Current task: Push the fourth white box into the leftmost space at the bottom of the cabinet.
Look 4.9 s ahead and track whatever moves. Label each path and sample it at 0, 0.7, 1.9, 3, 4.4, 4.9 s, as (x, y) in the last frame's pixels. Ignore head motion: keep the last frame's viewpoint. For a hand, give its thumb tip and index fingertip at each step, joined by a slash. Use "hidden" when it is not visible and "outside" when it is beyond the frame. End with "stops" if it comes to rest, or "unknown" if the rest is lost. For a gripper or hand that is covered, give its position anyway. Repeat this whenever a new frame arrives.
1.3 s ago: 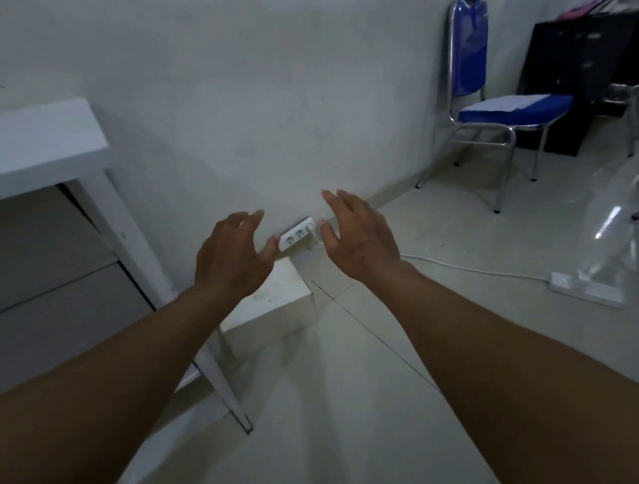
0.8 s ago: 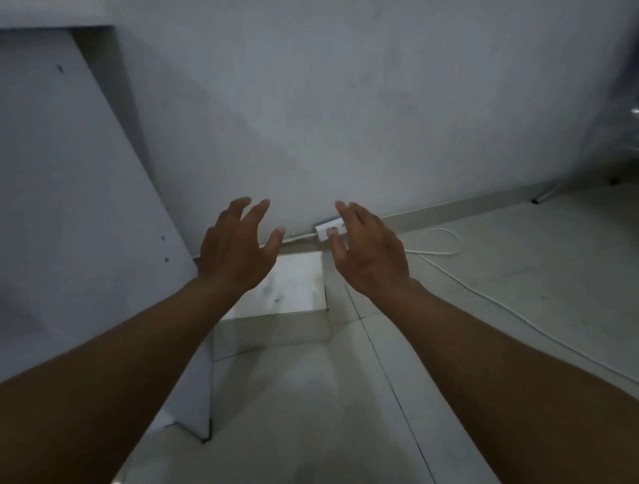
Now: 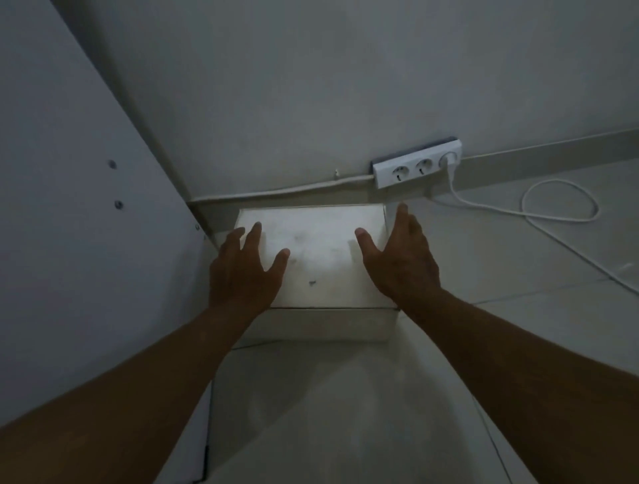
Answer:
white cardboard box: (315, 265) (331, 280) outside hidden outside outside
left hand: (283, 248)/(254, 219) (303, 262)/(244, 256) outside unknown
right hand: (360, 229)/(406, 200) (373, 250)/(413, 257) unknown

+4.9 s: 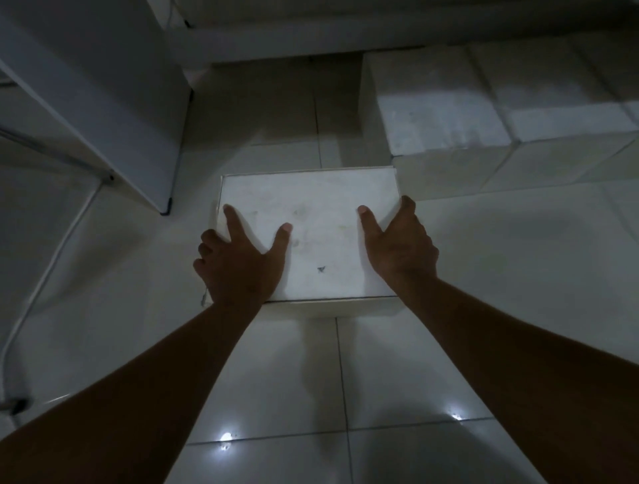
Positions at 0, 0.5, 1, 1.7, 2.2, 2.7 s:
white cardboard box: (312, 237) (313, 237) (311, 224) (329, 220) (329, 194) (331, 144)
left hand: (287, 228)/(225, 207) (311, 305)/(300, 224) (281, 267)/(223, 207) (308, 203)/(265, 163) (331, 266)/(344, 205) (357, 198)/(331, 151)
right hand: (366, 206)/(404, 197) (348, 224)/(356, 190) (340, 238)/(350, 207) (331, 269)/(346, 219) (356, 258)/(373, 200) (374, 199)/(417, 137)

